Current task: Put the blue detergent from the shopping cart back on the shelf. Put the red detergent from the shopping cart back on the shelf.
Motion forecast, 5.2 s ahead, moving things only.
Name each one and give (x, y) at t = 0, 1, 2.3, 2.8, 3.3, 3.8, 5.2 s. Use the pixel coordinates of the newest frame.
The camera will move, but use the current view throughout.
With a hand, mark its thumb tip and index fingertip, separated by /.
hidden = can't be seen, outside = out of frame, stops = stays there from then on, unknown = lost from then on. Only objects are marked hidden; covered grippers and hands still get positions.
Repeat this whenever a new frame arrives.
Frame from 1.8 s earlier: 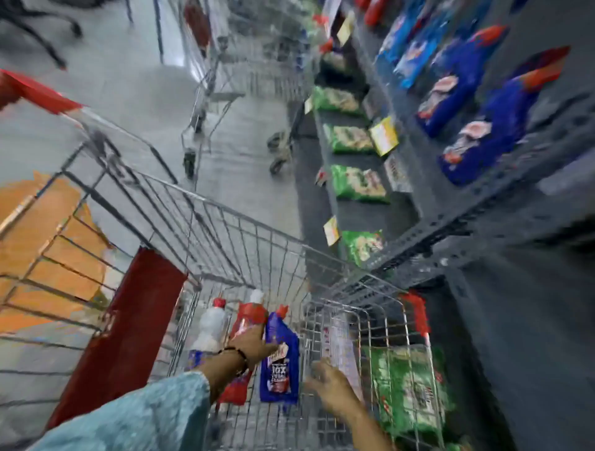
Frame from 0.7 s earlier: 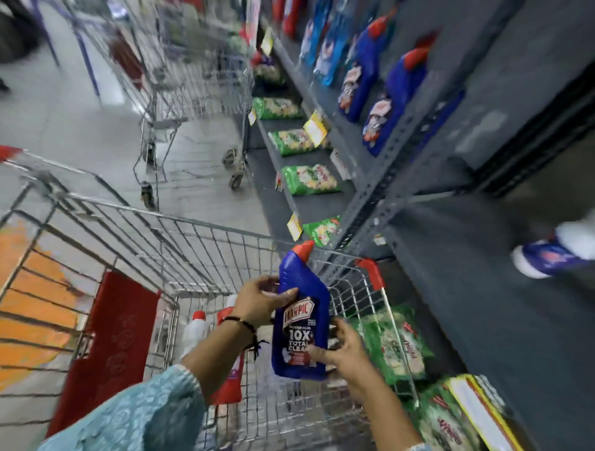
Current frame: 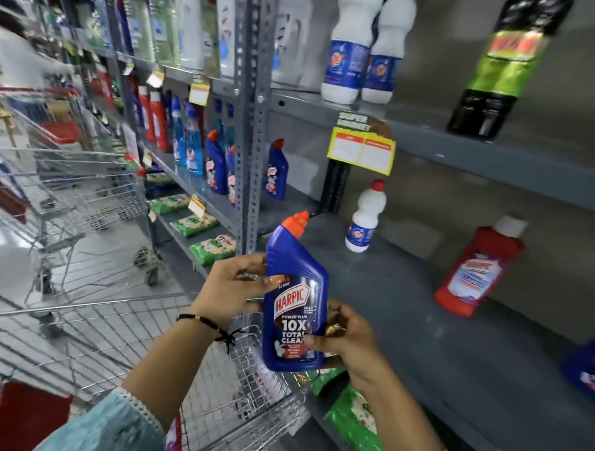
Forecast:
blue Harpic toilet cleaner bottle: (295, 299) outside hidden hidden hidden hidden outside
red Harpic bathroom cleaner bottle: (174, 434) hidden (169, 439) (181, 435) (206, 345) (279, 279) (433, 323)
left hand: (280, 281)/(283, 262) outside (156, 404)/(147, 416) (162, 401)/(154, 418) (191, 319)/(188, 330) (265, 265)/(265, 259) (356, 291)/(346, 265)
right hand: (301, 348)/(314, 312) outside (187, 412)/(202, 383) (167, 445)/(175, 431) (200, 367)/(206, 348) (282, 327)/(289, 298) (360, 326)/(370, 311)

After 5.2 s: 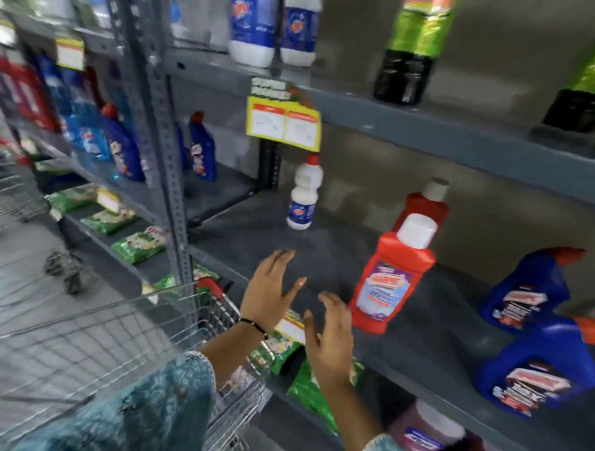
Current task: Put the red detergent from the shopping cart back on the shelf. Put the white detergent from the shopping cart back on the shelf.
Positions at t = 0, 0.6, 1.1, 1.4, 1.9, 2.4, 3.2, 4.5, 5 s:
white Rin bottle with red cap: outside outside outside (60, 439) (91, 317) (183, 302) (256, 221) stops
left hand: (303, 277)/(290, 250) (50, 431)/(17, 416) outside (68, 420)/(61, 430) (91, 299)/(80, 288) (177, 290)/(172, 270) (252, 224)/(252, 199) (268, 257)/(250, 242) (279, 263)/(244, 245)
right hand: (310, 312)/(319, 294) (97, 410)/(106, 373) outside outside/(84, 450) (106, 359)/(120, 338) (203, 347)/(193, 310) (260, 253)/(261, 226) (280, 270)/(300, 254) (295, 279)/(300, 259)

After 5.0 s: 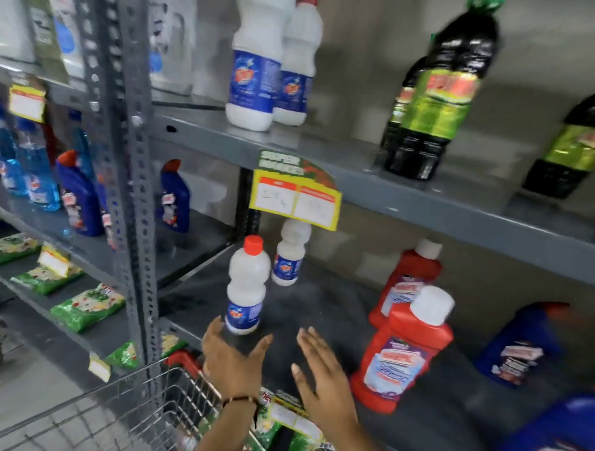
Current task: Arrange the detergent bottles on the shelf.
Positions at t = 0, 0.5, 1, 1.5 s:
red Harpic bathroom cleaner bottle: (402, 352) (398, 348) (389, 339) (391, 340)
left hand: (272, 338)/(229, 319) (396, 401)/(376, 360) (375, 400)/(370, 365) (381, 409)/(371, 365)
right hand: (294, 361)/(297, 333) outside outside outside

